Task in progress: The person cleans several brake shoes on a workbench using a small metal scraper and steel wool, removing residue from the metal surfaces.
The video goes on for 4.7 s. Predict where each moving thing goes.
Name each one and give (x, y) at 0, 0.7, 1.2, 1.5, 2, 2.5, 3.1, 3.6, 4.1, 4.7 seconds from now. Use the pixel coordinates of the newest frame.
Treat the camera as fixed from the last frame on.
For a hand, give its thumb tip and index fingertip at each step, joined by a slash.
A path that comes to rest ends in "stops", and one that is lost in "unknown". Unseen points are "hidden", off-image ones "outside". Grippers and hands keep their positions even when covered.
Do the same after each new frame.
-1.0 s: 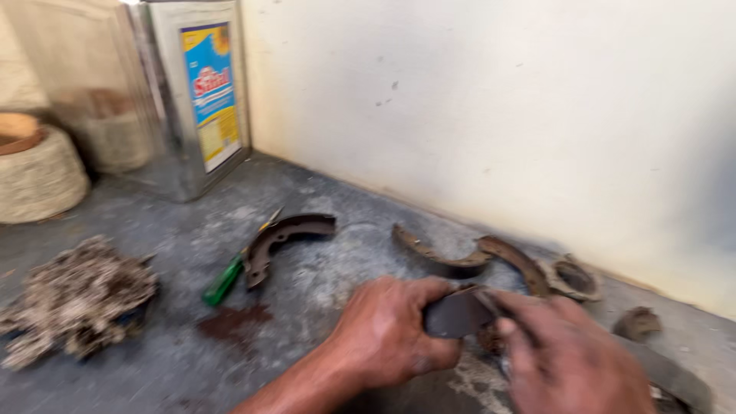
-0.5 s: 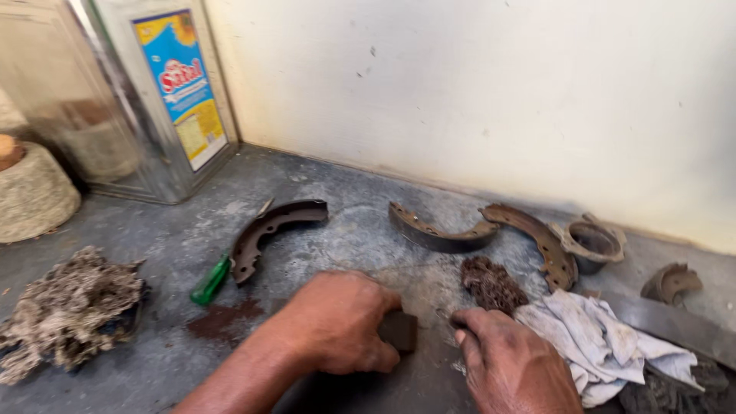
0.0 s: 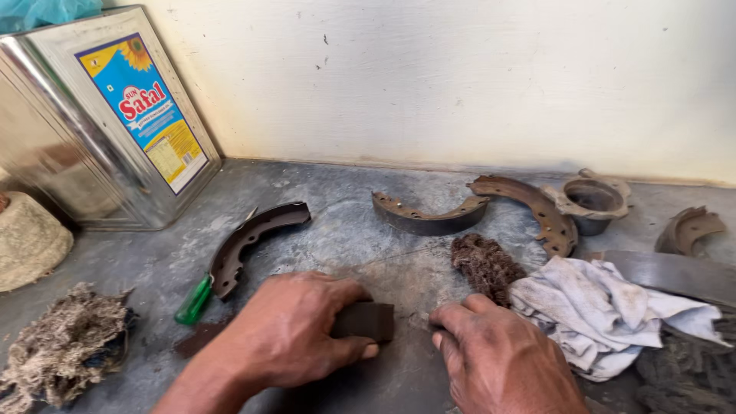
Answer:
dark-lined brake shoe: (361, 323) (373, 320) (371, 318) (375, 316) (371, 318) (371, 321) (368, 317) (369, 321) (367, 313) (364, 309)
flat metal scraper blade: (523, 368) (539, 374) (531, 351) (536, 352) (533, 358) (537, 361) (531, 373) (527, 383) (513, 375) (516, 371)
right hand: (442, 340)/(441, 325) (435, 351)/(420, 331) (437, 335)/(424, 311) (431, 334)/(424, 312) (434, 332)/(428, 316) (443, 347)/(426, 313) (432, 346)/(422, 315) (426, 347)/(409, 322) (420, 345)/(411, 319) (425, 342)/(416, 315)

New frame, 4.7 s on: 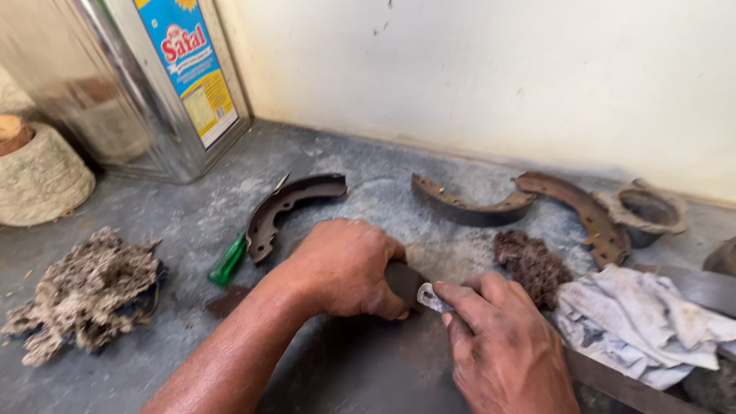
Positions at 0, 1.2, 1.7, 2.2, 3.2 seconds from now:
dark-lined brake shoe: (401, 282) (406, 289) (424, 296) (402, 283) (408, 294)
flat metal scraper blade: (550, 356) (575, 347) (490, 344) (528, 338) (554, 353)
left hand: (398, 314)/(391, 276) (403, 315)/(392, 281) (424, 327)/(418, 287) (406, 251)/(391, 257) (402, 254)/(388, 259)
right hand: (455, 321)/(447, 294) (465, 319)/(461, 285) (474, 350)/(471, 316) (435, 307)/(431, 281) (442, 315)/(440, 289)

